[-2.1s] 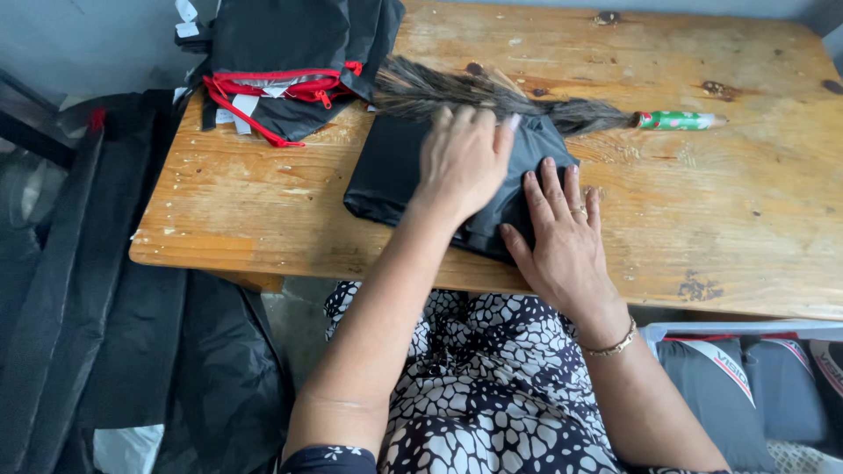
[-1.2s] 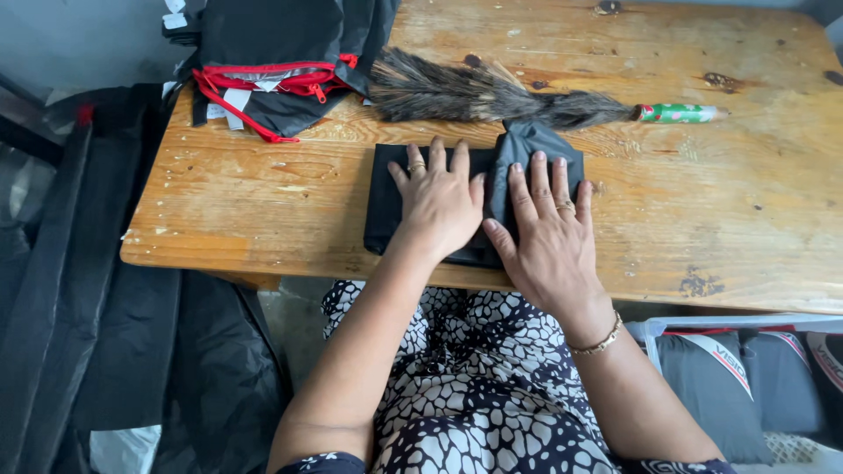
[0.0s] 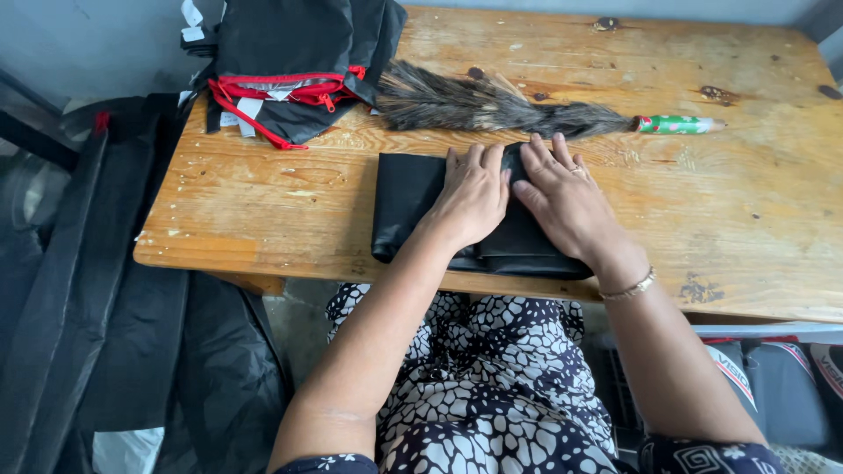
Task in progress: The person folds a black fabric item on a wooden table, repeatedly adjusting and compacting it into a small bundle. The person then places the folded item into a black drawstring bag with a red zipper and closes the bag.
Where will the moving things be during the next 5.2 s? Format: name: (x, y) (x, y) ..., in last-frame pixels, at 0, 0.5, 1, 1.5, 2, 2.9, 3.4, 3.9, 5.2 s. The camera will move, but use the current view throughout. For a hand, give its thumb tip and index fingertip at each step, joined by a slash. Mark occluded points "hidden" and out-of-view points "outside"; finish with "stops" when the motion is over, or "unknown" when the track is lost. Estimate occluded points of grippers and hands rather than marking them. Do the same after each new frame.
folded black fabric: (507, 224) (495, 232) (492, 208) (502, 231) (492, 252) (470, 247) (492, 284) (499, 293) (526, 230)
left hand: (508, 174)/(502, 145) (497, 168)/(491, 128) (497, 219)/(475, 175) (491, 242)/(490, 219) (481, 228)/(481, 227) (444, 237)/(471, 223) (480, 264)/(513, 270) (496, 273)/(522, 284) (493, 245)/(474, 214)
right hand: (515, 189)/(521, 148) (501, 204)/(519, 156) (504, 204)/(523, 156) (497, 259)/(565, 220) (526, 345)/(503, 238) (534, 328)/(497, 255) (530, 386)/(532, 314) (525, 396)/(537, 308) (545, 298)/(576, 225)

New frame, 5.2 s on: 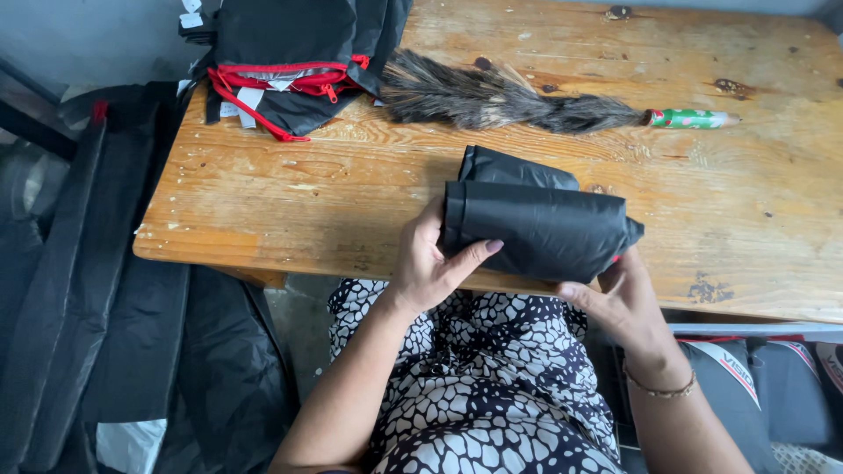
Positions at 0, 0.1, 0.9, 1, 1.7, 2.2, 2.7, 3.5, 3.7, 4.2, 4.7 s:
folded black fabric: (533, 224) (537, 222) (544, 205) (544, 205) (534, 207) (570, 162) (535, 129) (552, 100) (561, 109) (558, 116) (576, 146)
left hand: (501, 240)/(480, 207) (504, 244)/(480, 211) (519, 173)/(474, 173) (518, 173)/(473, 172) (554, 185)/(501, 164) (544, 198)/(557, 124) (537, 150)/(559, 88) (552, 148)/(531, 76) (548, 158)/(527, 85) (559, 154)/(536, 95) (554, 122)/(516, 71)
right hand: (551, 294)/(584, 219) (556, 270)/(587, 224) (588, 196)/(630, 163) (592, 199)/(628, 161) (589, 201)/(601, 172) (588, 222)/(618, 93) (529, 173)/(547, 103) (550, 151)/(554, 123) (547, 156)/(552, 124) (545, 153)/(555, 92) (600, 105)/(592, 101)

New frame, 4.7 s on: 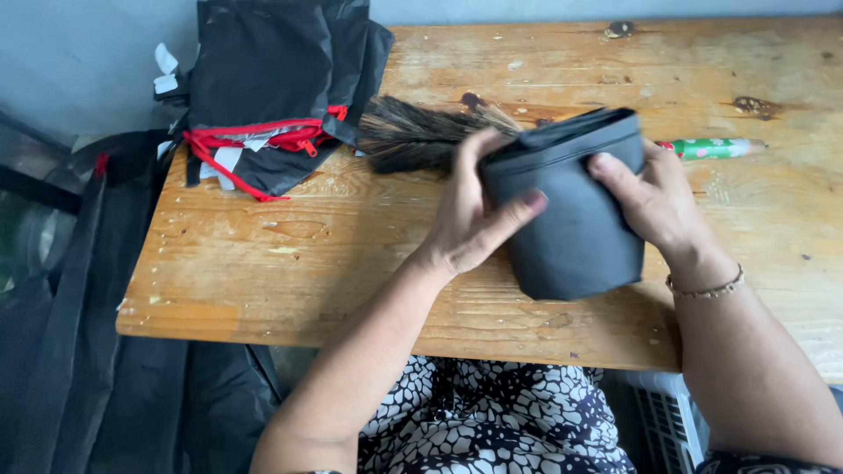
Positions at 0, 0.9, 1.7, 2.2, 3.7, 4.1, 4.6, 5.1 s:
folded black fabric: (569, 208) (561, 248) (556, 260) (548, 204) (527, 231) (528, 239) (544, 254) (537, 271)
left hand: (534, 201)/(496, 130) (524, 183)/(494, 204) (554, 223)/(524, 186) (513, 192)/(490, 157) (496, 168)/(482, 191) (497, 180)/(454, 207) (509, 217)/(453, 220) (526, 252)/(469, 243)
right hand: (594, 160)/(588, 149) (557, 169)/(563, 201) (546, 190)/(554, 216) (610, 208)/(572, 147) (563, 222)/(556, 169) (562, 224)/(547, 171) (571, 218)/(555, 172) (555, 230)/(545, 186)

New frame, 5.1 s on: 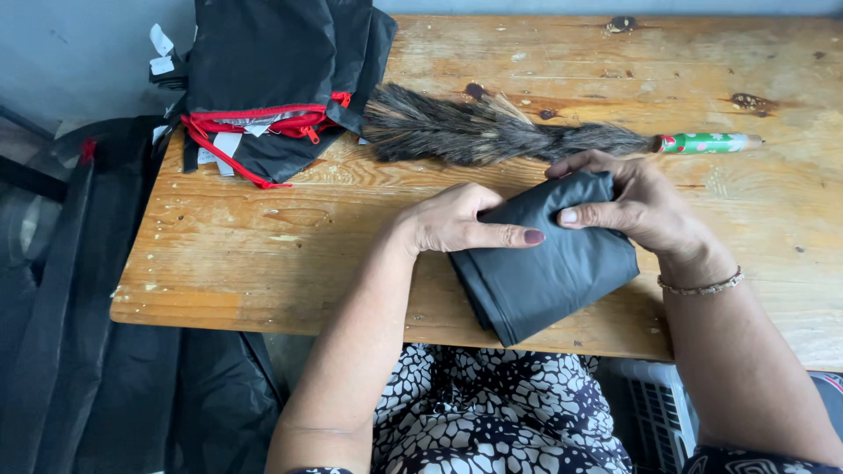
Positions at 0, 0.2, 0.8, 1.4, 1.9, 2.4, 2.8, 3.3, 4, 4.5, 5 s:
folded black fabric: (547, 259) (543, 260) (550, 234) (546, 234) (536, 239) (524, 240) (526, 241) (527, 239) (532, 238) (549, 229) (547, 230)
left hand: (539, 239)/(480, 230) (544, 238)/(489, 235) (551, 220)/(523, 225) (558, 219)/(535, 220) (551, 223)/(506, 224) (539, 214)/(496, 176) (538, 202)/(522, 184) (540, 200)/(497, 200) (534, 198)/(499, 194) (583, 224)/(549, 171) (565, 246)/(531, 163)
right hand: (564, 220)/(553, 176) (559, 209)/(548, 180) (573, 224)/(596, 190) (574, 207)/(580, 173) (547, 194)/(583, 190) (540, 184)/(574, 187) (539, 177)/(570, 177) (545, 170)/(571, 192) (565, 163)/(570, 199) (559, 162)/(570, 203) (556, 172)/(575, 199)

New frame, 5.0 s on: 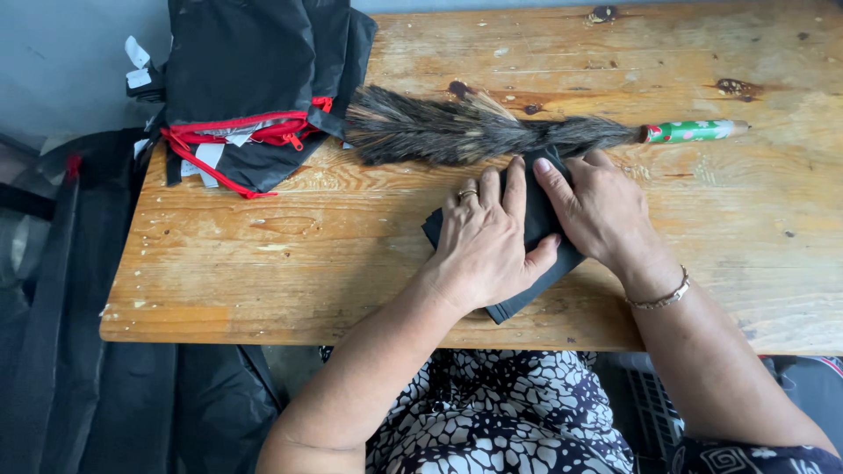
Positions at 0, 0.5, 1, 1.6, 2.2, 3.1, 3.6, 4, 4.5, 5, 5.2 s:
folded black fabric: (535, 226) (534, 233) (525, 241) (531, 247) (533, 172) (513, 148) (538, 165) (543, 174) (544, 179) (548, 185) (534, 171)
left hand: (553, 243)/(515, 161) (562, 249)/(516, 165) (533, 218)/(474, 176) (531, 233)/(499, 178) (458, 142)/(450, 112) (528, 192)/(519, 144) (528, 212)/(521, 143) (532, 226)/(532, 146) (534, 225)/(535, 148) (536, 216)/(542, 159) (526, 193)/(527, 144)
right hand: (541, 168)/(562, 193) (515, 156)/(513, 162) (523, 159)/(537, 172) (514, 165)/(521, 164) (600, 89)/(583, 143) (588, 108)/(573, 140) (585, 129)/(600, 93) (571, 216)/(538, 153) (565, 201)/(564, 175) (570, 172)/(557, 167) (575, 180)/(571, 147)

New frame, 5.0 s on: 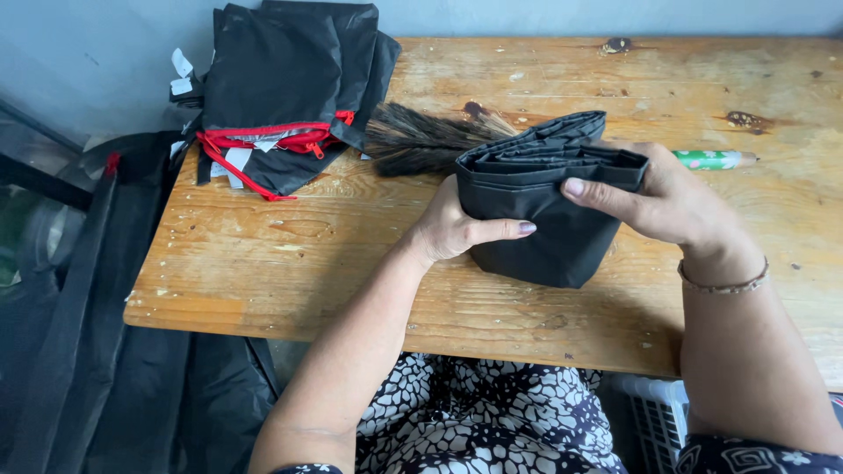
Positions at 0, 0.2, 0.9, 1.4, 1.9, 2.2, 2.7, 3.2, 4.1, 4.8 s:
folded black fabric: (547, 201) (535, 188) (514, 153) (510, 149) (507, 133) (567, 156) (542, 220) (536, 184) (564, 193) (563, 197)
left hand: (534, 229)/(542, 176) (525, 208)/(529, 162) (495, 177)/(485, 135) (496, 171)/(482, 132) (475, 180)/(483, 144) (460, 159)/(433, 110) (516, 244)/(510, 173) (523, 224)/(483, 168) (548, 250)/(523, 183) (556, 247)/(543, 173)
right hand: (568, 190)/(557, 186) (574, 198)/(573, 167) (533, 210)/(542, 142) (544, 200)/(556, 135) (572, 181)/(584, 96) (627, 172)/(632, 108) (567, 191)/(567, 127) (553, 218)/(575, 115) (630, 206)/(621, 156) (606, 188)/(601, 191)

